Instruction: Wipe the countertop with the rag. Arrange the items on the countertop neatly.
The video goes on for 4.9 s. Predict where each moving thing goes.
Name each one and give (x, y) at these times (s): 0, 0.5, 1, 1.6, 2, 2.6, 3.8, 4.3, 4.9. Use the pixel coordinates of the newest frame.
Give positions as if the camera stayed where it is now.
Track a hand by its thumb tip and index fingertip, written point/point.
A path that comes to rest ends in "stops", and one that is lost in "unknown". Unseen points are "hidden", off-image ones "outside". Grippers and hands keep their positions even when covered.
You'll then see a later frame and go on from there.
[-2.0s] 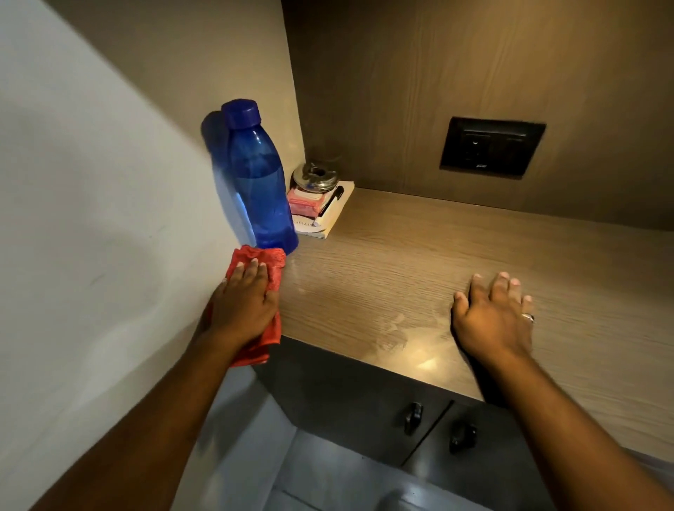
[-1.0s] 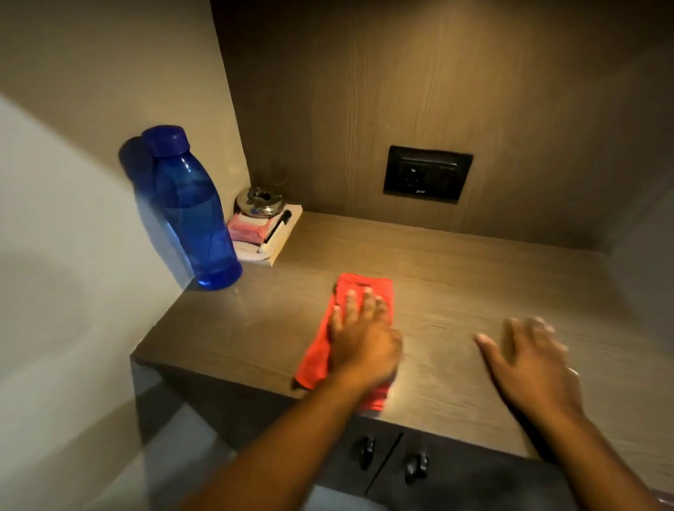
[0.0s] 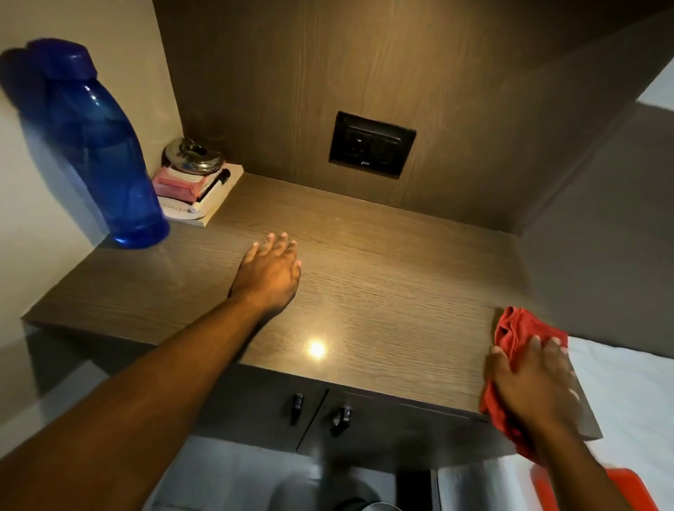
red rag: (521, 369) (367, 327) (387, 319) (541, 399) outside outside hidden hidden hidden
blue water bottle: (103, 152) (103, 152) (103, 152) (103, 152) (103, 152) (103, 152) (103, 152) (98, 142) (286, 141)
left hand: (298, 258)/(293, 237) (298, 260)/(292, 239) (321, 269)/(310, 268) (546, 381)/(532, 379) outside outside (141, 228)/(115, 218) unknown
right hand: (498, 348)/(533, 337) (337, 305)/(359, 277) (415, 282)/(421, 283) (574, 376)/(551, 364) outside outside (206, 212)/(247, 192) (50, 166)/(120, 125) (245, 157)/(295, 132)

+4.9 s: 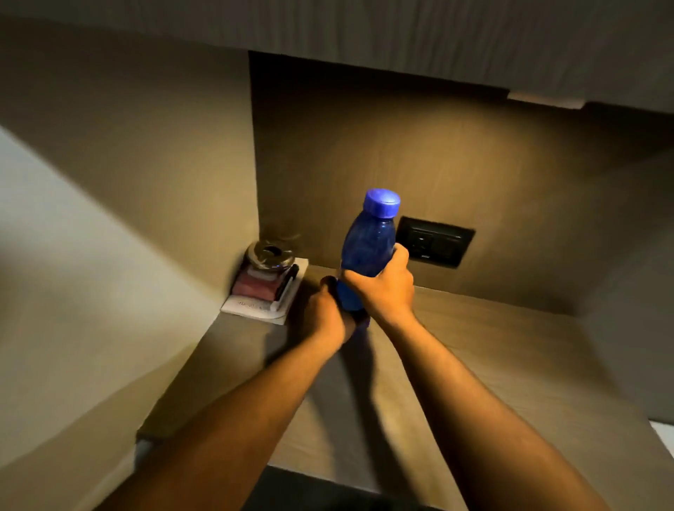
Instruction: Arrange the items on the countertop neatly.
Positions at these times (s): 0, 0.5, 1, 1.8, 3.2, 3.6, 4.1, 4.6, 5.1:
blue water bottle: (368, 253) (363, 265) stops
round metal ashtray: (271, 255) (271, 255) (271, 254) (292, 300) (545, 351) stops
black and white marker: (284, 287) (284, 287) (284, 287) (284, 287) (284, 287) (284, 287) (289, 287) (351, 349) (448, 420)
pink wet wipes pack: (259, 282) (259, 282) (259, 282) (259, 282) (259, 282) (259, 282) (269, 267) (275, 282) (320, 347)
left hand: (363, 308)/(347, 290) (358, 316)/(335, 292) (258, 261)/(260, 261) (266, 293)/(270, 289) (453, 338)/(456, 340) (258, 297)/(256, 293) (288, 278)/(265, 272) (293, 297)/(262, 293) (327, 382)/(299, 353)
right hand: (338, 273)/(378, 247) (341, 278)/(384, 252) (289, 255)/(292, 262) (305, 302)/(300, 302) (480, 330)/(474, 336) (286, 298)/(285, 304) (276, 302)/(285, 302) (346, 379)/(353, 385) (482, 444)/(475, 432)

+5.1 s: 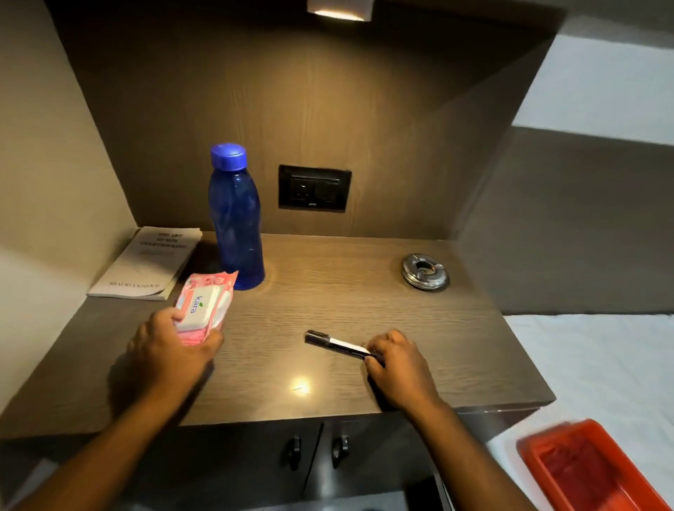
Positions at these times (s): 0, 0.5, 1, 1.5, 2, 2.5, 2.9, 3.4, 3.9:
black and white marker: (342, 346) (358, 333) (441, 331) (433, 329) stops
pink wet wipes pack: (204, 306) (301, 272) (341, 275) (346, 274) (337, 275) stops
white paperback book: (148, 261) (148, 261) (148, 261) (148, 261) (148, 261) (150, 256) (143, 294) (278, 347) (273, 351)
left hand: (217, 337)/(181, 316) (299, 296)/(280, 269) (328, 292)/(326, 267) (333, 295)/(332, 265) (181, 283)/(188, 273) (104, 283)/(94, 279) (92, 329)/(88, 310) (271, 396)/(247, 365) (263, 403)/(243, 363)
right hand: (368, 356)/(364, 349) (383, 340)/(377, 331) (449, 347)/(451, 348) (443, 347)/(445, 344) (245, 302)/(254, 299) (159, 281)/(168, 281) (167, 339)/(161, 339) (306, 382)/(313, 380) (303, 377)/(315, 372)

